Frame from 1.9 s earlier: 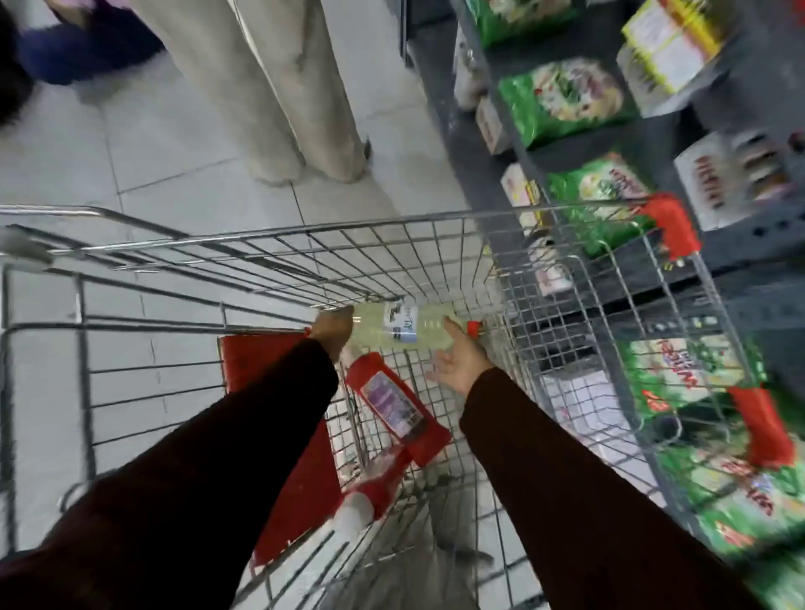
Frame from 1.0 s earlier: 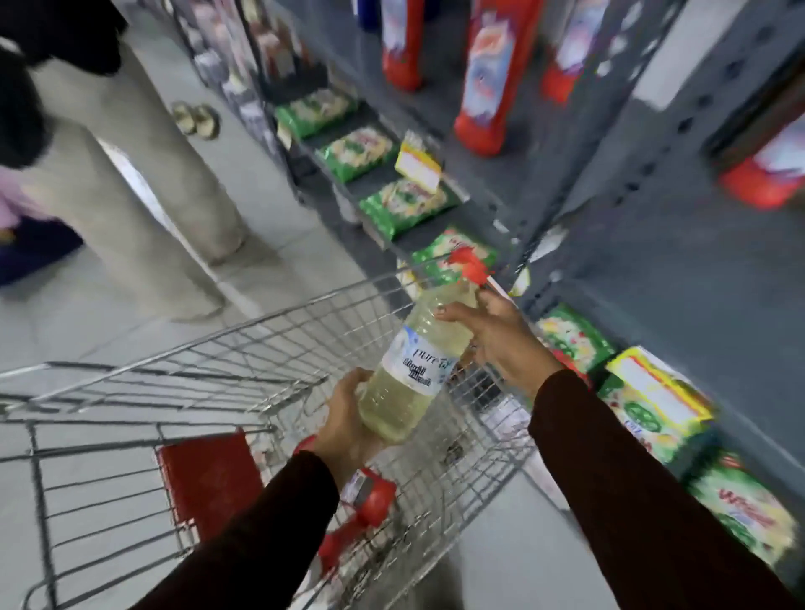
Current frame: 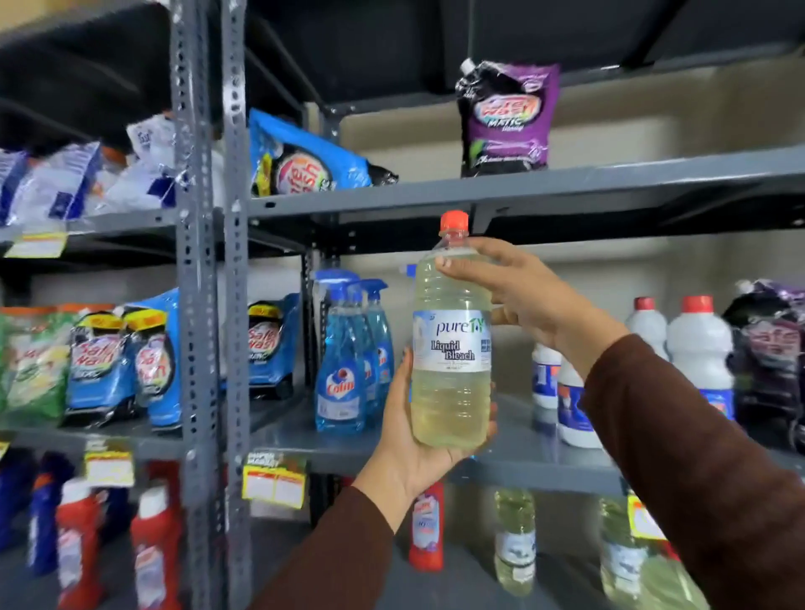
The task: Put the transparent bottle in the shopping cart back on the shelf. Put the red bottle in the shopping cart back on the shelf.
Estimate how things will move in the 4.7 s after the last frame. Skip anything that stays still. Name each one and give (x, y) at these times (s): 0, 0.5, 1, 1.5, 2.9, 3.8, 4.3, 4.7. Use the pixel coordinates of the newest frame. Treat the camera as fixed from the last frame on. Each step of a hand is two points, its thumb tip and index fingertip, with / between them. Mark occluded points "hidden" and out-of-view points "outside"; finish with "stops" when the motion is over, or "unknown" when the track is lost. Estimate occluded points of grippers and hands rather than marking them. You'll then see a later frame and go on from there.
transparent bleach bottle with red cap: (452, 340) (517, 428) outside (538, 574) (517, 558) stops
left hand: (420, 349)/(484, 371) (474, 414)/(539, 439) (479, 570)/(509, 588) (523, 545)/(533, 549) outside outside outside outside
right hand: (439, 263)/(441, 247) (505, 380)/(490, 329) outside/(496, 549) (525, 582)/(522, 534) outside outside outside outside

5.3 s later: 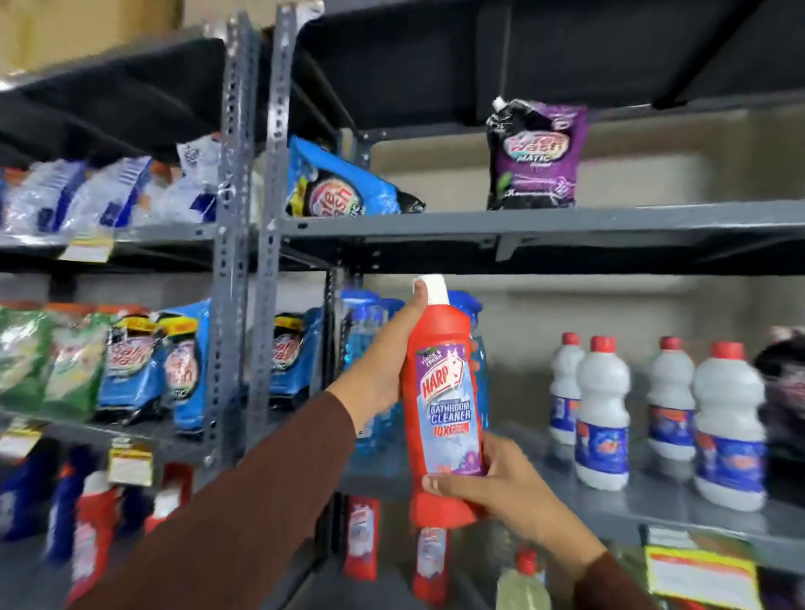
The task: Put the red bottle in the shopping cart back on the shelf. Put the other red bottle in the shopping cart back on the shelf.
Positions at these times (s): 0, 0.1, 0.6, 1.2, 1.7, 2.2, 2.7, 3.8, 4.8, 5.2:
red Harpic bottle with white cap: (443, 409) (463, 396) (447, 448) outside (408, 580) (416, 582) (403, 565) stops
red Harpic bottle with white cap: outside outside outside outside outside outside outside outside (422, 421) (498, 355)
left hand: (425, 293)/(470, 338) (449, 274)/(492, 325) (466, 373)/(466, 378) (423, 563)/(412, 569) (431, 537)/(414, 536) (438, 538)/(418, 533) outside outside (425, 317)/(450, 337) (498, 242)/(530, 276)
right hand: (432, 503)/(430, 462) (448, 477)/(446, 436) (438, 530)/(437, 481) outside outside outside outside outside (411, 523)/(409, 502) (489, 435)/(481, 420)

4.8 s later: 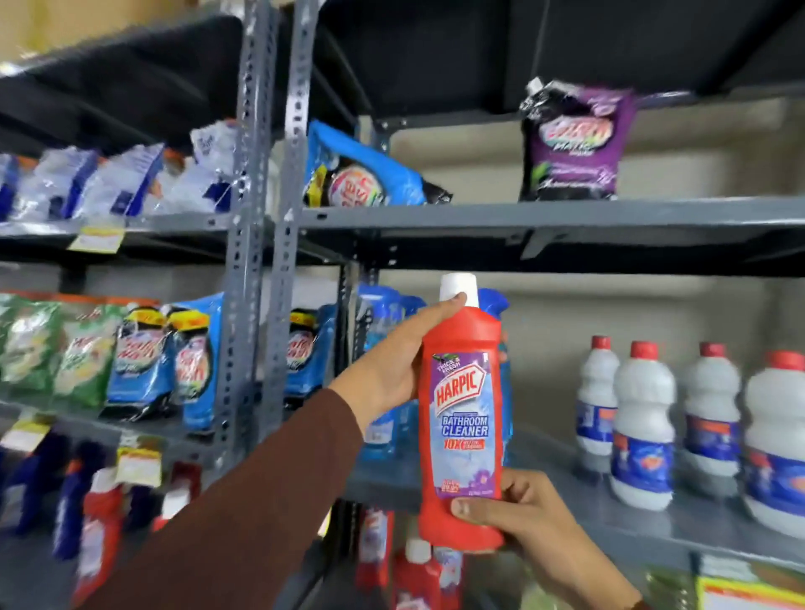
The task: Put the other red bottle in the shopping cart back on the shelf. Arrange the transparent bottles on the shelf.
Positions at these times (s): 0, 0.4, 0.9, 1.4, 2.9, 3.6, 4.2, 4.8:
red Harpic bottle with white cap: (415, 584) (415, 584) (415, 584) (415, 584) (415, 584) (415, 584) (424, 581) (448, 589)
red Harpic bottle with white cap: (462, 421) (551, 350) (535, 371) (394, 580) (365, 569) stops
left hand: (467, 306)/(493, 328) (557, 221)/(587, 262) (542, 249)/(566, 284) (407, 487)/(422, 486) (329, 600)/(334, 607) outside outside outside
right hand: (452, 536)/(444, 508) (542, 441)/(526, 422) (525, 466)/(511, 441) outside outside/(374, 603) outside/(372, 605) outside outside

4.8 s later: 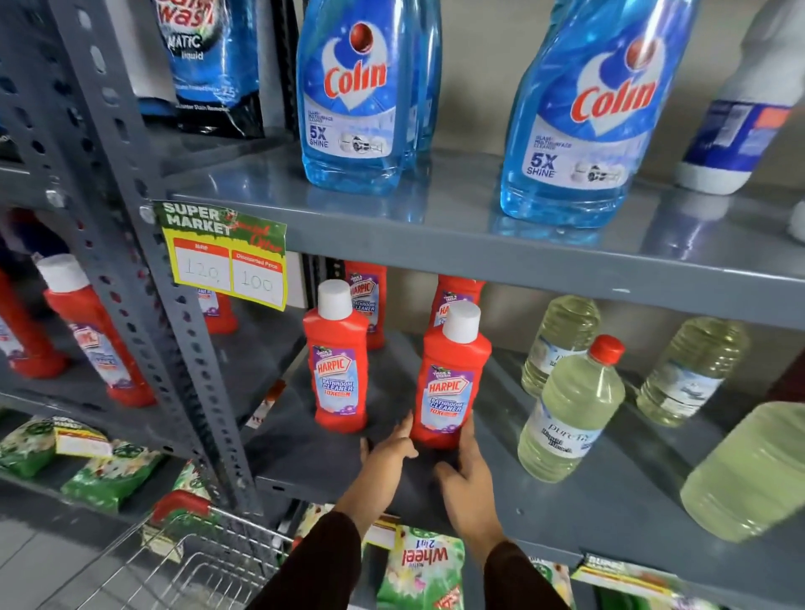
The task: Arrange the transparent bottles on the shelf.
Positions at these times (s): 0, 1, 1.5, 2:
transparent bleach bottle with red cap: (570, 413) (586, 420) stops
right hand: (442, 474)/(461, 412) (586, 509)/(601, 451) outside (751, 528)/(744, 483)

